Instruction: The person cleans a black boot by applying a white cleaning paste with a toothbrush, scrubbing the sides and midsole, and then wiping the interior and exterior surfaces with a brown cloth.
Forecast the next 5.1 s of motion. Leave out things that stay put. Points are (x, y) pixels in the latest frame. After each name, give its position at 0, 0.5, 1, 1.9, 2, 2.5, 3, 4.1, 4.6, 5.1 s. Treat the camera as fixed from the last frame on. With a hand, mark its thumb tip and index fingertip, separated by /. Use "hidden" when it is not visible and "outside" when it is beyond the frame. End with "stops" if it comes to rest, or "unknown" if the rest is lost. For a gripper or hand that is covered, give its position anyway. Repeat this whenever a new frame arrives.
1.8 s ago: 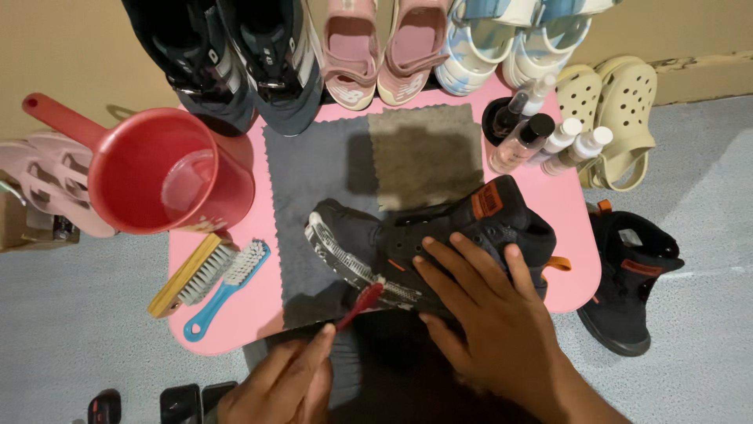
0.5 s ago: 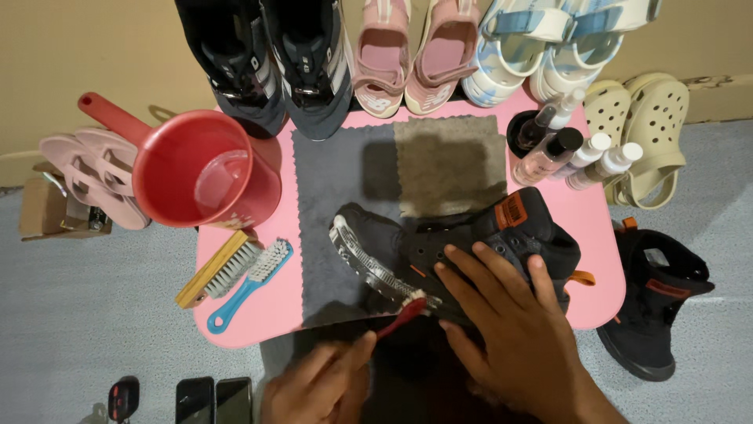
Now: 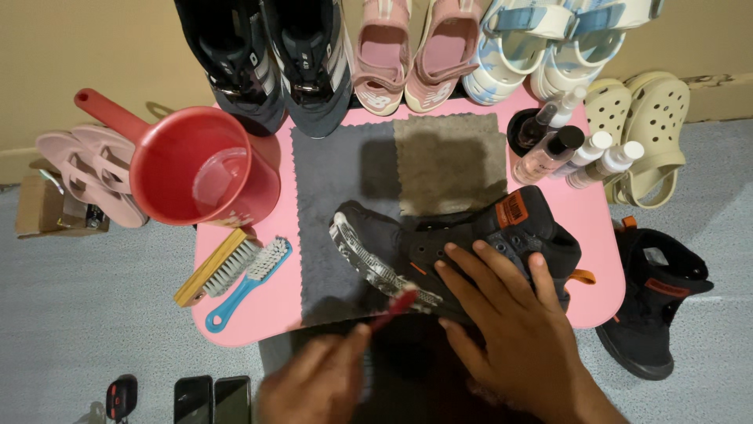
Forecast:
red toothbrush: (376, 326) (374, 325) (397, 339) (380, 327) (388, 331) (371, 327) (381, 331) (332, 305) (321, 284) (318, 276)
left hand: (356, 351)/(362, 326) (344, 346)/(360, 325) (366, 342)/(383, 341) (354, 347)/(363, 329) (366, 352)/(374, 333) (342, 342)/(357, 328) (351, 356)/(365, 334) (311, 333)/(320, 307) (302, 315)/(311, 291) (297, 315)/(303, 285)

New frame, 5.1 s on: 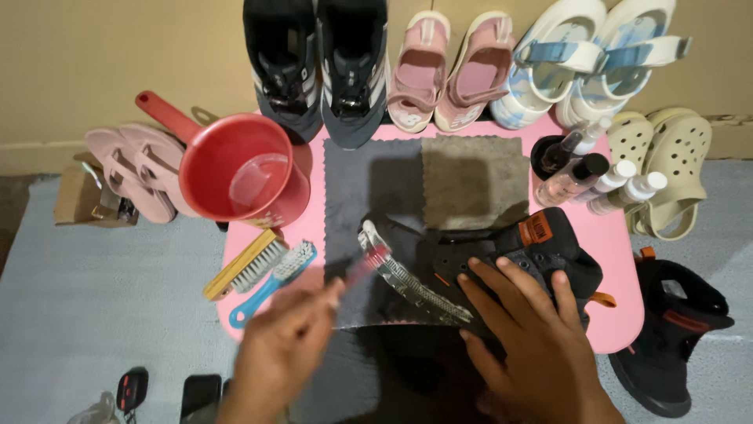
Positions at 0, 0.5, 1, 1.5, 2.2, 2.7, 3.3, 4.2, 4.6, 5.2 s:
black boot: (489, 274) (488, 268) (485, 269) (491, 267) (491, 267) (491, 267) (489, 255) (487, 260) (485, 265) (484, 267)
red toothbrush: (349, 279) (348, 295) (332, 293) (338, 298) stops
brown cloth: hidden (490, 413) (490, 413) (490, 413) outside (370, 409) (438, 279) (449, 294) (421, 302) (392, 292)
left hand: (327, 314)/(336, 285) (325, 326)/(336, 300) (327, 313)/(324, 293) (365, 351)/(358, 322) outside (264, 377)/(306, 321) (474, 329)/(497, 288) (453, 309)/(463, 291) (383, 255)/(403, 236) (367, 242)/(393, 218)
right hand: (470, 334)/(462, 281) (474, 322)/(471, 266) (481, 326)/(479, 275) (481, 415)/(480, 367) outside (495, 367)/(510, 325) (497, 323)/(489, 272) (494, 327)/(483, 281) (492, 333)/(481, 288) (489, 334)/(477, 288)

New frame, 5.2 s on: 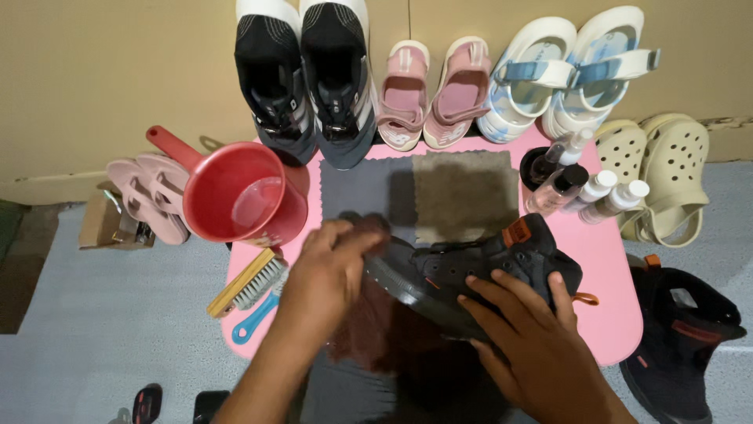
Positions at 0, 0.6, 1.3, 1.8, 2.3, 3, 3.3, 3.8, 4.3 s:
brown cloth: (374, 306) (370, 312) (381, 319) (412, 325) (385, 323) (405, 319) (379, 330) (361, 346) (389, 391)
left hand: (355, 258)/(378, 234) (348, 251)/(366, 230) (373, 292)/(365, 251) (414, 339)/(427, 303) (351, 285)/(367, 256) (389, 328)/(406, 292) (428, 345)/(441, 309) (438, 359)/(457, 328) (389, 392)/(390, 364)
right hand: (475, 346)/(461, 301) (478, 347)/(464, 301) (473, 346)/(462, 301) (475, 343)/(459, 299) (474, 345)/(458, 302) (472, 343)/(457, 302) (476, 343)/(459, 303) (476, 347)/(458, 304) (455, 348)/(459, 319)

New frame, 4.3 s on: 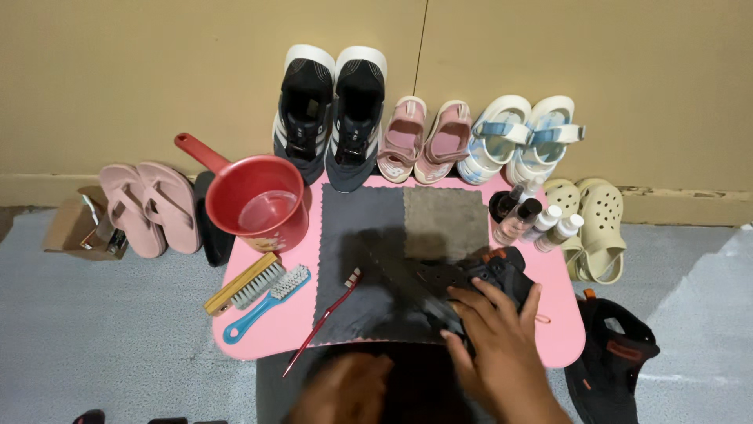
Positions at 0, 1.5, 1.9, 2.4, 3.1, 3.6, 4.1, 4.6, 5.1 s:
black boot: (453, 292) (448, 292) (443, 285) (426, 284) stops
red toothbrush: (324, 318) hidden hidden (230, 219) (223, 233) (366, 319) (362, 308) (352, 298) (375, 333)
brown cloth: (382, 383) (410, 358) stops
left hand: (381, 386)/(381, 363) (205, 228)/(217, 223) (222, 205)/(231, 208) (210, 231)/(214, 236) (205, 251)/(201, 247) (355, 328)/(359, 315) (347, 326)/(358, 306) (340, 313)/(346, 296) (353, 351)/(367, 332)
right hand: (446, 335)/(451, 308) (476, 353)/(470, 350) (495, 337)/(462, 338) (467, 353)/(455, 348) (472, 392)/(484, 363) (447, 377)/(477, 342) (444, 367)/(469, 346) (456, 368)/(465, 352) (451, 372)/(457, 359)

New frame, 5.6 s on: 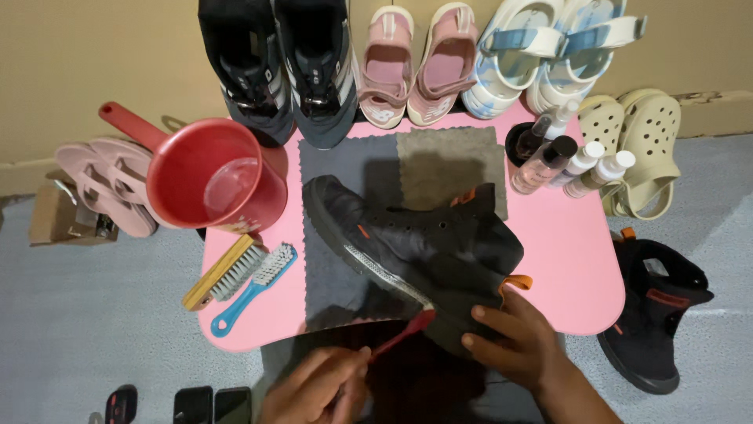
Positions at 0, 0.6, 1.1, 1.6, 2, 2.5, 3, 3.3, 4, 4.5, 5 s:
red toothbrush: (381, 349) (392, 348) (395, 348) (373, 327) (381, 325) (380, 330) (377, 323) (396, 329) (384, 331) (374, 319) (367, 312)
left hand: (353, 364)/(374, 364) (371, 374)/(385, 355) (367, 358)/(386, 358) (348, 342)/(359, 338) (359, 337)/(366, 337) (357, 346)/(370, 339) (343, 348)/(370, 336) (369, 348)/(384, 331) (360, 356)/(369, 332) (349, 337)/(360, 324) (340, 324)/(355, 314)
right hand: (474, 340)/(472, 338) (473, 334)/(468, 342) (473, 336)/(469, 348) (462, 360)/(469, 336) (472, 388)/(448, 279) (403, 237)/(413, 208) (415, 253)/(388, 203) (415, 249)/(387, 201) (408, 251)/(383, 206) stops

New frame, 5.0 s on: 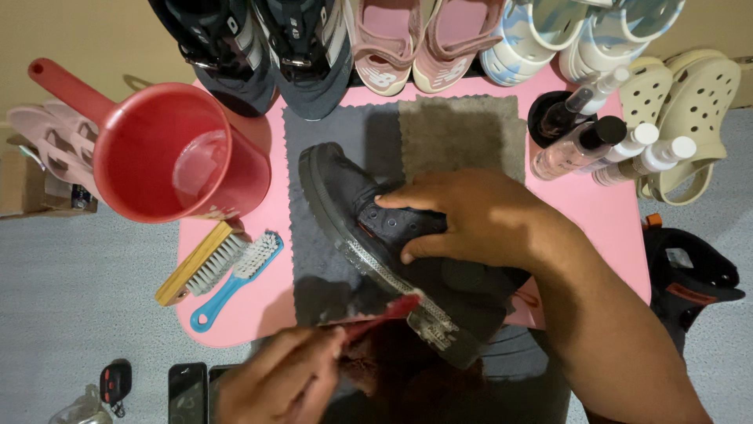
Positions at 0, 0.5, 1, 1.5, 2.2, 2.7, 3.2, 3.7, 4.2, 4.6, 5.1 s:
red toothbrush: (356, 331) (379, 333) (312, 239) (349, 259) (321, 236) (323, 239) (296, 222) (315, 250) (305, 224) (367, 274) (394, 293)
left hand: (324, 344)/(342, 334) (336, 354)/(357, 337) (286, 236)/(289, 225) (336, 255)/(337, 251) (303, 232)/(309, 232) (308, 234)/(315, 228) (278, 224)/(287, 219) (301, 246)/(301, 244) (282, 220)/(286, 214) (347, 271)/(349, 270) (382, 286)/(375, 279)

